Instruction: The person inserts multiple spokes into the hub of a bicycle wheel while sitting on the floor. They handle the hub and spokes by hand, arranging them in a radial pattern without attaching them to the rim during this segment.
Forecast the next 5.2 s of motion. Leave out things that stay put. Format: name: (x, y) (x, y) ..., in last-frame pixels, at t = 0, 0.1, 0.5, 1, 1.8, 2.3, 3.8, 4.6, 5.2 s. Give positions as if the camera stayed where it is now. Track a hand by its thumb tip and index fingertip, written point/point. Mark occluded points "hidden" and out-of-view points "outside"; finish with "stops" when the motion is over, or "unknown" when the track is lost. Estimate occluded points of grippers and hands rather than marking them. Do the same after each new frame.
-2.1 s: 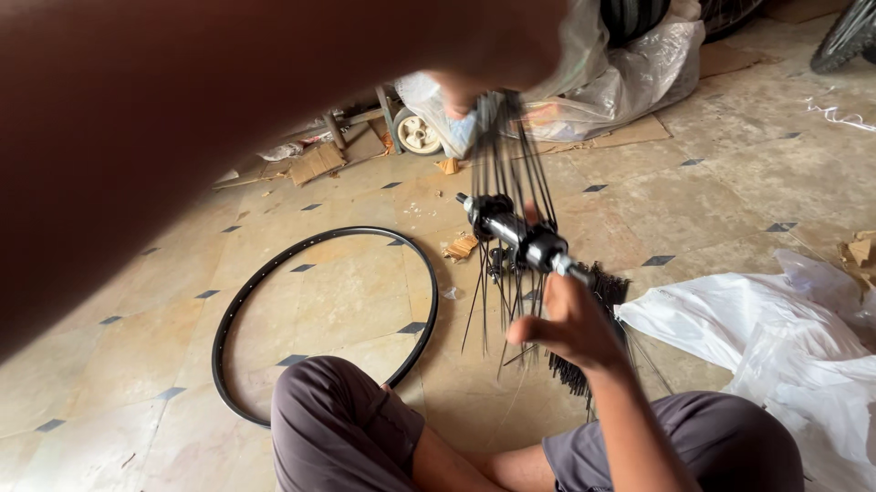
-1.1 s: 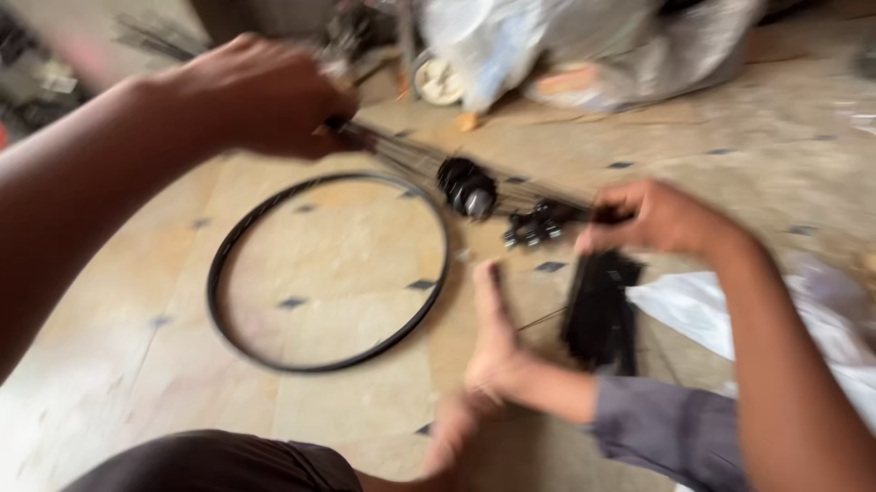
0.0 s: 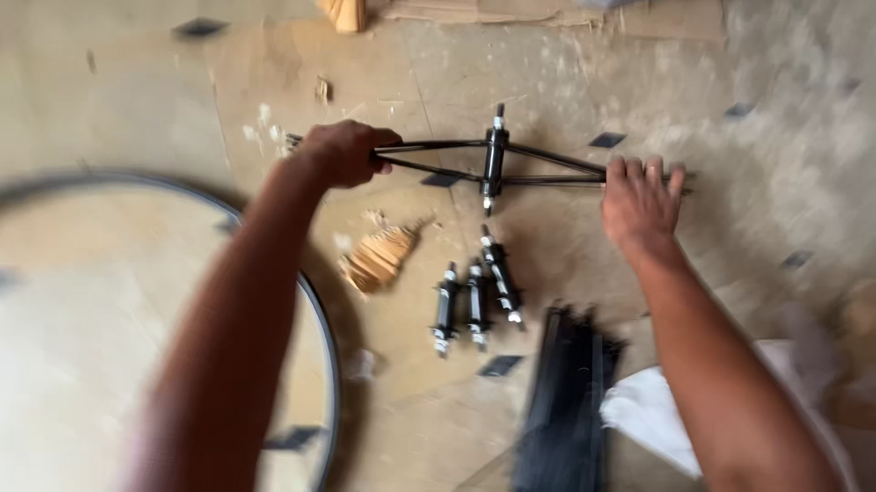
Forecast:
black hub laced with spokes: (494, 160) (491, 155) (476, 149) stops
black bicycle hub: (446, 310) (446, 310) (446, 310) (440, 298) (430, 278) (416, 285) (420, 418) (436, 436) (449, 464)
handful of black spokes: hidden hidden hidden hidden hidden (587, 405) (607, 432) (602, 383) (566, 418)
left hand: (396, 165)/(408, 151) (394, 157)/(406, 130) (399, 210)/(405, 144) (496, 272)/(496, 227) (474, 293)/(470, 279) (434, 303)/(420, 297) (434, 455)/(420, 411) outside/(443, 408) outside/(467, 451)
right hand: (613, 186)/(619, 161) (602, 171)/(608, 144) (569, 214)/(571, 166) (564, 299)/(572, 266) (576, 431)/(594, 418) (565, 414)/(573, 414) (644, 420)/(630, 407) (682, 367)/(668, 340) (540, 456)/(533, 426)

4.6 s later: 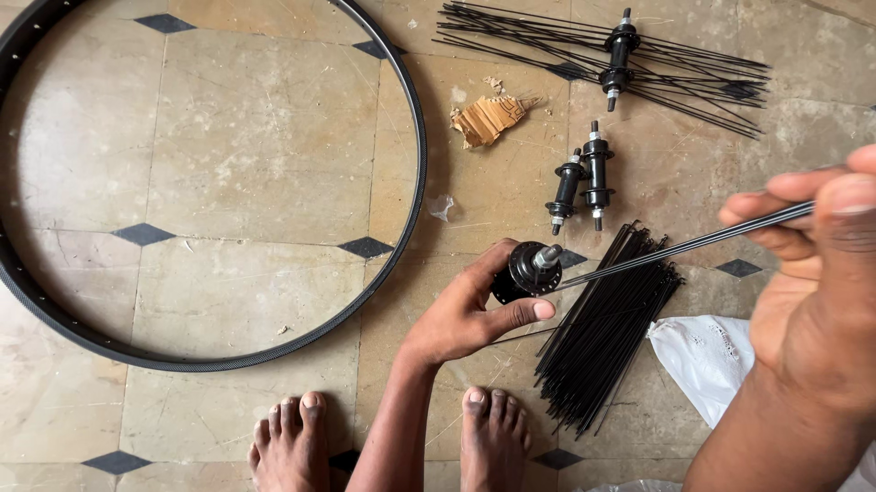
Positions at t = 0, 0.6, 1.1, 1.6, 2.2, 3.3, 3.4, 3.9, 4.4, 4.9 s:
black bicycle hub: (526, 272) (542, 286) (555, 320) (575, 352) (579, 345) (524, 265) (531, 262) (531, 262) (535, 265) (545, 287)
handful of black spokes: (732, 231) (750, 166) (731, 178) (761, 206) (727, 193) (776, 233) (789, 239) (778, 261) (778, 262) (789, 285)
left hand: (550, 313)/(537, 254) (563, 331)/(559, 282) (559, 362)/(584, 335) (573, 398)/(598, 374) (579, 390)/(609, 363) (577, 312)/(543, 236) (572, 320)/(548, 226) (549, 318)/(537, 213) (552, 320)/(540, 211) (554, 339)/(556, 232)
right hand: (841, 206)/(827, 191) (706, 202)/(700, 186) (722, 219)/(693, 209) (726, 243)/(697, 241) (718, 220)/(687, 213) (727, 248)/(701, 231) (855, 234)/(834, 218) outside/(868, 245) (855, 245)/(817, 239) (712, 304)/(688, 268)

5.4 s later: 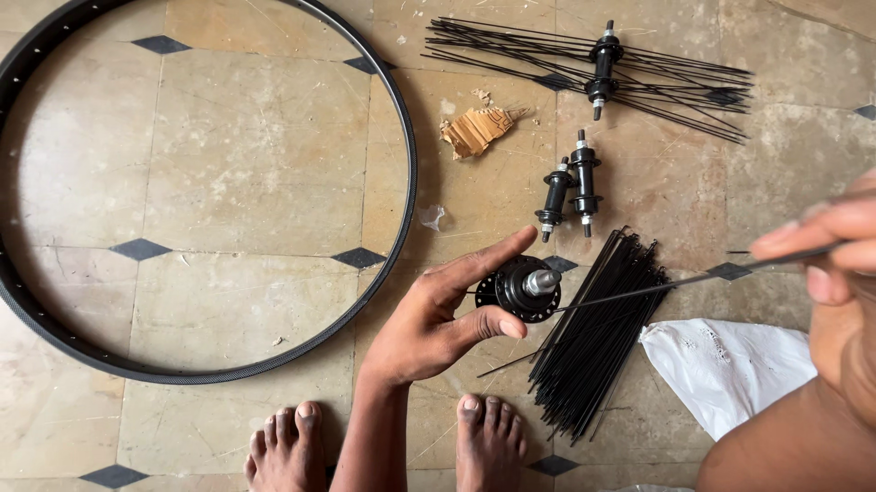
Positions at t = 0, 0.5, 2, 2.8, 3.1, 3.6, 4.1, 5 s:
black bicycle hub: (520, 290) (527, 283) (534, 275) (533, 277) (536, 278) (537, 278) (537, 282) (542, 263)
handful of black spokes: (746, 267) (736, 224) outside (826, 296) (831, 287) outside (607, 215) hidden
left hand: (523, 335)/(527, 236) (522, 320)/(523, 227) (552, 328)/(543, 229) (545, 328)/(544, 222) (551, 330)/(548, 223) (547, 325)/(545, 222) (540, 294)/(523, 202) (551, 297)/(530, 191)
right hand: (814, 256)/(802, 259) (750, 212)/(727, 216) (842, 233)/(850, 206) outside outside outside (595, 249)/(588, 181) (579, 291)/(584, 273)

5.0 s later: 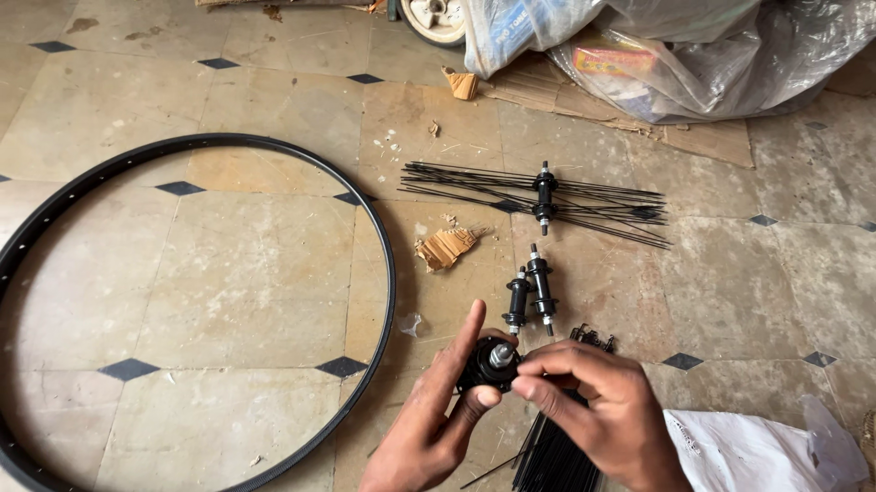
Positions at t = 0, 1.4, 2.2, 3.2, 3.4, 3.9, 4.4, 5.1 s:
black bicycle hub: (491, 365) (495, 387) (503, 362) (494, 362) (496, 367) (473, 350) (480, 362) (489, 365)
handful of black spokes: hidden hidden hidden (613, 406) (621, 399) (605, 375) (664, 397) (659, 381)
left hand: (501, 395)/(477, 306) (499, 419)/(479, 319) (531, 397)/(490, 326) (522, 397)/(492, 331) (525, 404)/(495, 335) (502, 387)/(471, 320) (503, 403)/(482, 331) (511, 405)/(490, 334)
right hand: (528, 388)/(531, 372) (540, 353)/(527, 331) (557, 359)/(558, 338) (601, 404)/(615, 406) (613, 399)/(614, 393) (612, 382)/(603, 377) (724, 404)/(727, 404) (666, 377)/(670, 378)

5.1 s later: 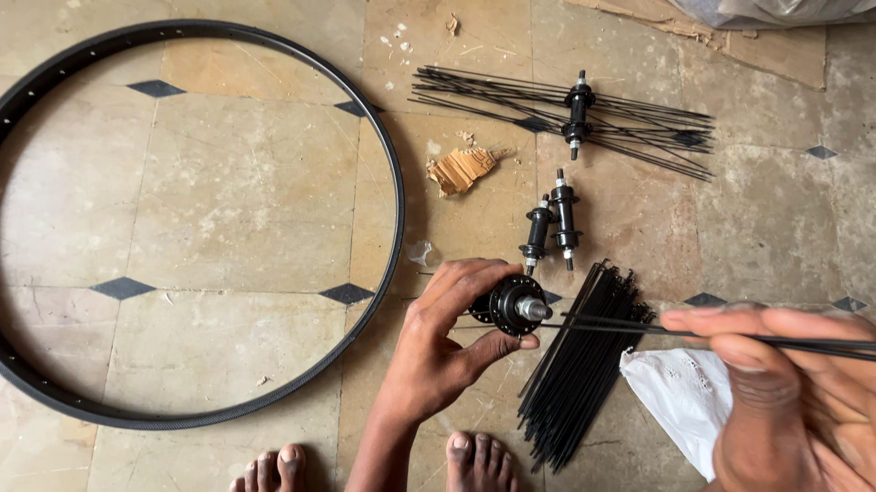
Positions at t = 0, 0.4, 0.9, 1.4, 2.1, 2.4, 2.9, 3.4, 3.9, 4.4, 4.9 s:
black bicycle hub: (513, 305) (513, 303) (516, 302) (517, 303) (511, 301) (510, 305) (510, 309) (516, 314) (451, 287) (453, 292) (433, 287)
handful of black spokes: (725, 336) (726, 314) (731, 296) (733, 297) (729, 297) (726, 293) (731, 294) (719, 289) hidden hidden hidden
single black spoke: hidden hidden hidden hidden hidden hidden (503, 400) (503, 400) (496, 398) (527, 389) (582, 373)
left hand: (536, 349)/(517, 270) (536, 348)/(519, 269) (541, 348)/(523, 266) (542, 352)/(525, 268) (534, 353)/(522, 268) (533, 358)/(520, 269) (533, 363)/(521, 274) (532, 366)/(522, 278) (476, 339)/(451, 243) (477, 346)/(455, 246) (461, 340)/(438, 242)
right hand: (739, 334)/(739, 334) (667, 327)/(681, 286) (715, 277)/(718, 270) (752, 292)/(750, 290) (755, 287)/(756, 284) (683, 291)/(701, 296) (667, 298)/(691, 296) (611, 307)/(616, 288) (527, 387)/(508, 373) (644, 293)/(635, 282) (814, 306)/(800, 296)

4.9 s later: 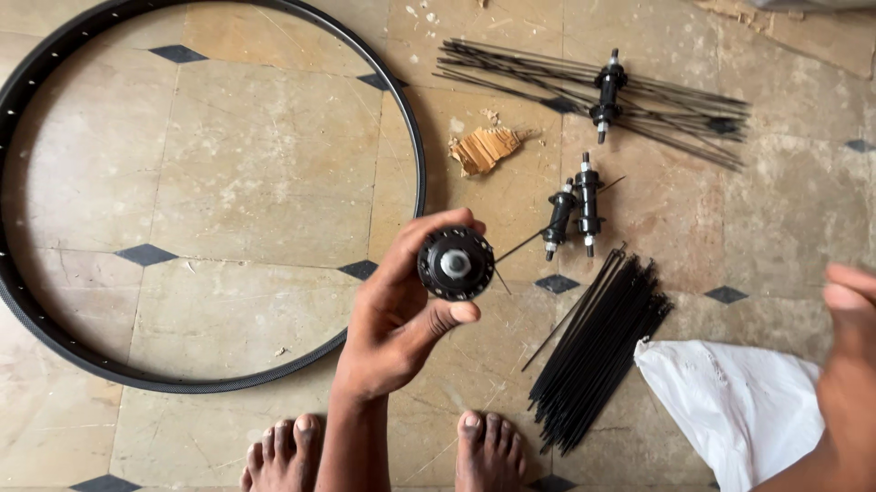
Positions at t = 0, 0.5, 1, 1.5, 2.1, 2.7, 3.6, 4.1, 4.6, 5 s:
black bicycle hub: (456, 264) (502, 291) (513, 293) (518, 295) (515, 272) (505, 260) (490, 257) (498, 269) (520, 278) (524, 280)
single black spoke: (595, 356) (732, 326) (732, 307) (728, 305) hidden hidden hidden hidden hidden hidden
handful of black spokes: hidden hidden hidden hidden hidden hidden (737, 353) (606, 310) (740, 351) (733, 350)
left hand: (481, 317)/(462, 219) (519, 346)/(514, 250) (525, 347)/(527, 242) (528, 348)/(525, 236) (541, 329)/(515, 212) (531, 307)/(492, 205) (514, 305)/(481, 205) (523, 320)/(492, 212) (541, 330)/(522, 223) (544, 332)/(527, 228)
right hand: (837, 302)/(824, 291) (697, 296)/(698, 304) (645, 278)/(659, 274) (602, 299)/(611, 278) (519, 299)/(547, 259) (620, 324)/(668, 325) (772, 338)/(759, 331) (582, 315)/(579, 302) (772, 355)/(775, 349) (727, 333)/(716, 338)

